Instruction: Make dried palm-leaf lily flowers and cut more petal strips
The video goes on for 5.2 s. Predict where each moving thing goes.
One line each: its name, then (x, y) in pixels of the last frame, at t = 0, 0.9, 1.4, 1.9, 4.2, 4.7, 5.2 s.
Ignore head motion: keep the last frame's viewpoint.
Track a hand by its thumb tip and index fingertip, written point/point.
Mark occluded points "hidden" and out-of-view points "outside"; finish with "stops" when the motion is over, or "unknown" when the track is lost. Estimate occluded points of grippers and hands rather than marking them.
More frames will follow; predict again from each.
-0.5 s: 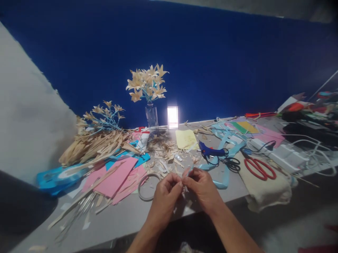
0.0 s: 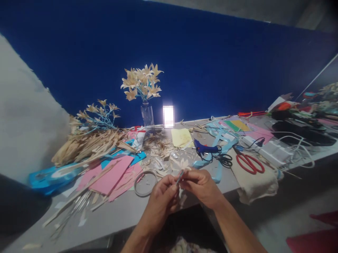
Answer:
palm-leaf lily flower with blue stem: (182, 171) (170, 185) (183, 181) (179, 175) hidden hidden hidden
left hand: (179, 183)/(176, 188) (172, 181)/(173, 185) (177, 183)/(176, 188) (180, 186)/(174, 180) unknown
right hand: (179, 182)/(179, 184) (185, 174)/(189, 190) (178, 184)/(179, 190) (178, 181)/(181, 188) (183, 141)/(185, 149) (164, 136)/(163, 136) (162, 124)/(169, 130)

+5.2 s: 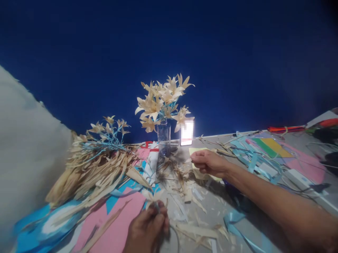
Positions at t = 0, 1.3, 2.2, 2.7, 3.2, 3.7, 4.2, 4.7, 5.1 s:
palm-leaf lily flower with blue stem: hidden (197, 215) (219, 247) outside outside outside (214, 251) (215, 249) (218, 245)
small palm-leaf petal: (189, 161) outside outside outside outside outside outside outside outside
right hand: (188, 157)/(196, 164) outside outside outside outside outside outside outside outside

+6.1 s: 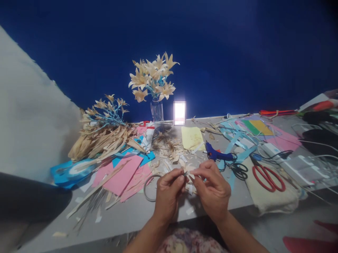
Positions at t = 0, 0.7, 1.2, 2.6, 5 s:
palm-leaf lily flower with blue stem: (186, 171) (184, 174) (169, 180) (191, 187) (198, 155)
small palm-leaf petal: (192, 176) (189, 179) hidden (201, 186) (208, 157)
blue hot glue gun: (217, 155) (217, 155) (217, 155) (217, 155) (265, 167)
left hand: (185, 177)/(183, 173) (184, 179)/(185, 178) (176, 183)/(174, 189) (203, 186)/(195, 182) (213, 158)/(203, 157)
right hand: (194, 175)/(190, 174) (192, 176)/(188, 175) (197, 180)/(195, 181) (206, 183)/(200, 180) (253, 178)/(245, 180)

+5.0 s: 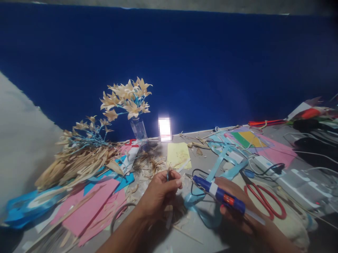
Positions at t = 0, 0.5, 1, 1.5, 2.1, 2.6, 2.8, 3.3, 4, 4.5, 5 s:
palm-leaf lily flower with blue stem: (169, 177) (170, 178) (166, 181) (168, 182) (167, 188) (171, 186) (172, 186) (172, 186) (172, 189) (170, 192) (166, 197)
small palm-leaf petal: (181, 179) (182, 180) (183, 185) (194, 176) (186, 194) (178, 193) (177, 190) (177, 189) (173, 194) hidden hidden
blue hot glue gun: (219, 193) (210, 177) (197, 176) stops
left hand: (184, 181)/(177, 179) (184, 182)/(177, 181) (184, 186)/(177, 179) (174, 184)/(180, 186) (168, 195)/(166, 195) (171, 191)/(171, 189) (171, 192)/(172, 188) (173, 192)/(174, 188) (172, 194)/(173, 196) (167, 194)/(169, 202) (165, 201)/(166, 207)
right hand: (220, 208)/(216, 209) (211, 181)/(210, 181) (200, 182)/(195, 181) (196, 179)/(194, 181) (187, 193)/(186, 196) (181, 193)/(177, 195) (180, 190)/(177, 192) (180, 188)/(177, 190) (179, 192)/(174, 195) (174, 199)/(173, 204) (171, 201)/(170, 200)

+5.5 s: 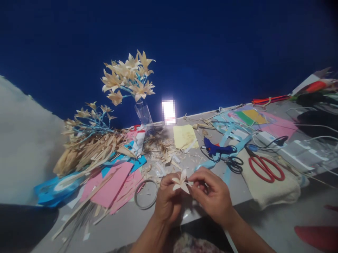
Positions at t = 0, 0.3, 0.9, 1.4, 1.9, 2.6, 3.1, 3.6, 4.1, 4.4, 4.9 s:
palm-leaf lily flower with blue stem: (181, 183) (183, 183) (185, 191) (183, 192) (182, 184) (180, 187) (188, 192) (183, 196) (177, 192) (176, 193) (176, 197)
left hand: (183, 189)/(178, 187) (184, 188)/(179, 187) (185, 194)/(181, 193) (186, 194)/(180, 196) (186, 192)/(183, 191) (182, 191)/(181, 186) (174, 183)/(178, 191) (171, 187)/(172, 197) (175, 194)/(171, 197) (176, 198)/(174, 195) (179, 200)/(177, 203)
right hand: (189, 184)/(188, 184) (187, 186)/(184, 186) (186, 192)/(185, 193) (187, 193)/(186, 188) (184, 190)/(184, 194) (181, 193)/(184, 199) (185, 190)/(187, 195) (180, 197)/(183, 199) (177, 205)/(179, 209) (180, 203)/(180, 207) (183, 202)/(180, 205)

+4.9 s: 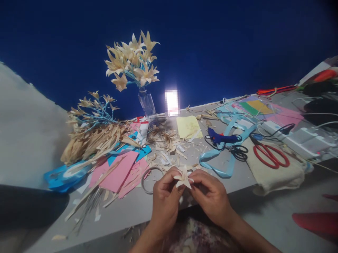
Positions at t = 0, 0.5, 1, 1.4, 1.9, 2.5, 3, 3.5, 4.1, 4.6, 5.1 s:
palm-leaf lily flower with blue stem: (184, 179) (186, 180) (188, 184) (197, 168) (192, 192) outside outside (191, 243) (177, 178) (177, 133) (180, 132)
left hand: (187, 181)/(184, 185) (188, 183)/(185, 188) (187, 188)/(184, 185) (178, 175)/(182, 187) (193, 202)/(190, 207) outside outside outside (181, 180)/(182, 187) (169, 147)/(169, 141) (149, 138)/(154, 142)
right hand: (190, 184)/(188, 186) (190, 185)/(188, 188) (191, 187)/(189, 189) (196, 178)/(195, 180) (195, 204)/(193, 208) outside outside outside (183, 182)/(180, 185) (178, 140)/(179, 146) (180, 144)/(183, 150)

